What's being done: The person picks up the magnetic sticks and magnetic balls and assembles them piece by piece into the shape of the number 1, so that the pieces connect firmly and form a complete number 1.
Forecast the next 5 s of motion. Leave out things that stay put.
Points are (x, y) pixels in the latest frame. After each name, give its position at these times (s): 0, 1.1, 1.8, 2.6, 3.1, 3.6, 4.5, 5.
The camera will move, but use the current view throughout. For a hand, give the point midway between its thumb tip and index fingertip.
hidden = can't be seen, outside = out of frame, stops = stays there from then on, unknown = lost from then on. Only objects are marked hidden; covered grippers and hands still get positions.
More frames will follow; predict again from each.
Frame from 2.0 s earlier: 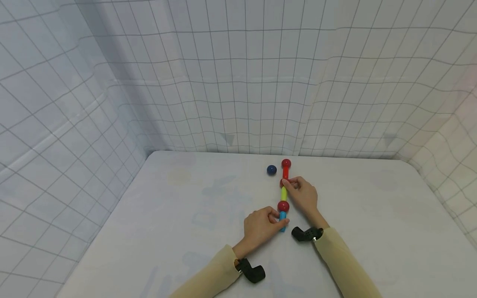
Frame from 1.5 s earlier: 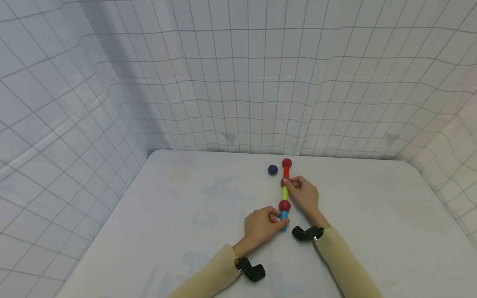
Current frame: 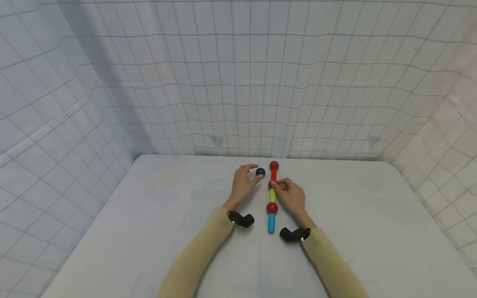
dark blue magnetic ball: (260, 172) (256, 174) (252, 182) (250, 193) (251, 198) stops
left hand: (253, 171) (252, 173) (246, 181) (245, 191) (246, 198) stops
right hand: (267, 183) (267, 183) (267, 183) (267, 183) (267, 183) (267, 183) (271, 198) (269, 214)

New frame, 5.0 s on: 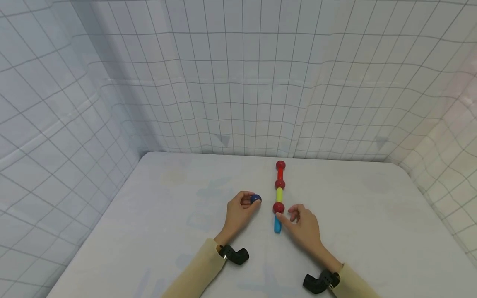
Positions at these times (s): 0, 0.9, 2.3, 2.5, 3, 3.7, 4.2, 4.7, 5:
dark blue magnetic ball: (256, 199) (255, 199) (264, 215) (267, 221) (270, 227) (272, 229) (274, 232) stops
left hand: (250, 198) (249, 198) (257, 214) (260, 220) (264, 226) (267, 230) (269, 232) stops

